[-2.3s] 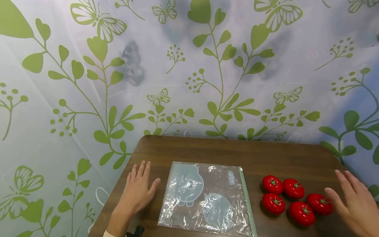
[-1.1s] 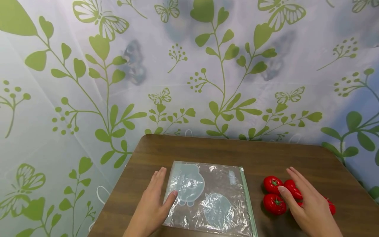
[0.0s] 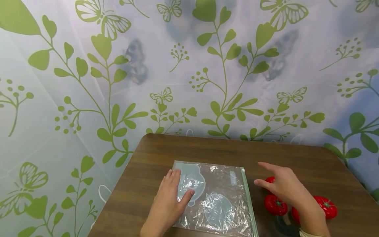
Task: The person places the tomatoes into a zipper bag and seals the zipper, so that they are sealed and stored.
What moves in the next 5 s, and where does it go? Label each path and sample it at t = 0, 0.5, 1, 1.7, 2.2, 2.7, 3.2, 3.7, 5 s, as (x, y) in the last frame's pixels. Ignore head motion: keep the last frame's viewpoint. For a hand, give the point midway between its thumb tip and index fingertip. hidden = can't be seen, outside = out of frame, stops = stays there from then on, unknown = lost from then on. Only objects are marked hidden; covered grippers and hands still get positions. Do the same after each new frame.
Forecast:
clear zipper bag with blue cartoon print: (208, 197) (208, 197) (208, 197) (208, 197) (205, 197) (203, 197) (202, 196) (200, 196) (196, 192)
left hand: (189, 182) (192, 187) (195, 193) (195, 203) (192, 202) (189, 200) (188, 201) (188, 202) (192, 188)
right hand: (259, 174) (254, 175) (250, 177) (248, 178) (248, 180) (249, 185) (245, 186) (238, 187) (236, 184)

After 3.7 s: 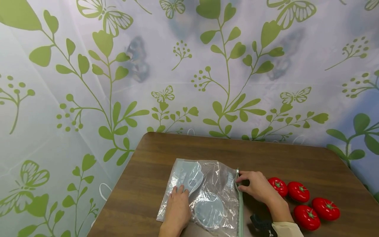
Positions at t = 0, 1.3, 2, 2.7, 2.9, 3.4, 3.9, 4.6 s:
clear zipper bag with blue cartoon print: (202, 196) (197, 192) stops
left hand: (189, 202) (193, 188) (226, 200) (241, 219) (246, 222) (246, 220) (242, 217) (237, 220)

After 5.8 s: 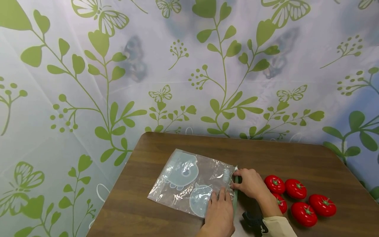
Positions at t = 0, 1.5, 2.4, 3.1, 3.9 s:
left hand: (233, 211) (227, 204) stops
right hand: (235, 182) (232, 179) (260, 188) (290, 190) (322, 190)

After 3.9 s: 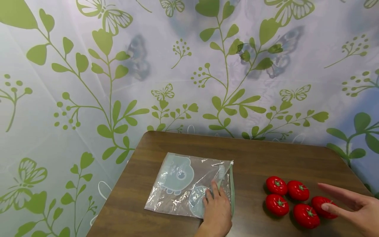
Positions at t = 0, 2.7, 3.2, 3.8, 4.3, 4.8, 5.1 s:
red tomato: (324, 207) hidden hidden (329, 200) (319, 197) (303, 196) (292, 193)

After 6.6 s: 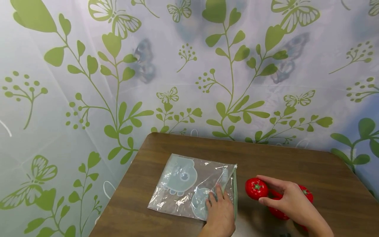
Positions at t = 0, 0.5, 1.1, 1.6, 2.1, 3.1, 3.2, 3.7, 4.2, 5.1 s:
red tomato: (256, 188) (248, 187) (239, 190) (234, 193) (230, 194) (225, 193) (225, 192) (217, 190) (213, 190) (208, 189)
left hand: (232, 207) (232, 207) (233, 207) (232, 206) (231, 204) (229, 199) (228, 197) (226, 193) stops
right hand: (260, 188) (251, 186) (242, 191) (237, 195) (233, 195) (229, 193) (228, 193) (225, 192) (225, 191) (221, 191)

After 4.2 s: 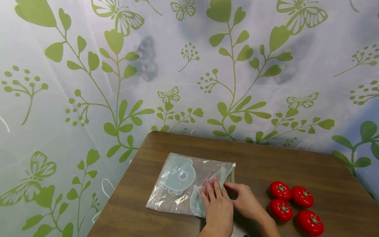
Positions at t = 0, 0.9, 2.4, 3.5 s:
right hand: (225, 191) (221, 192) (263, 199) (299, 212)

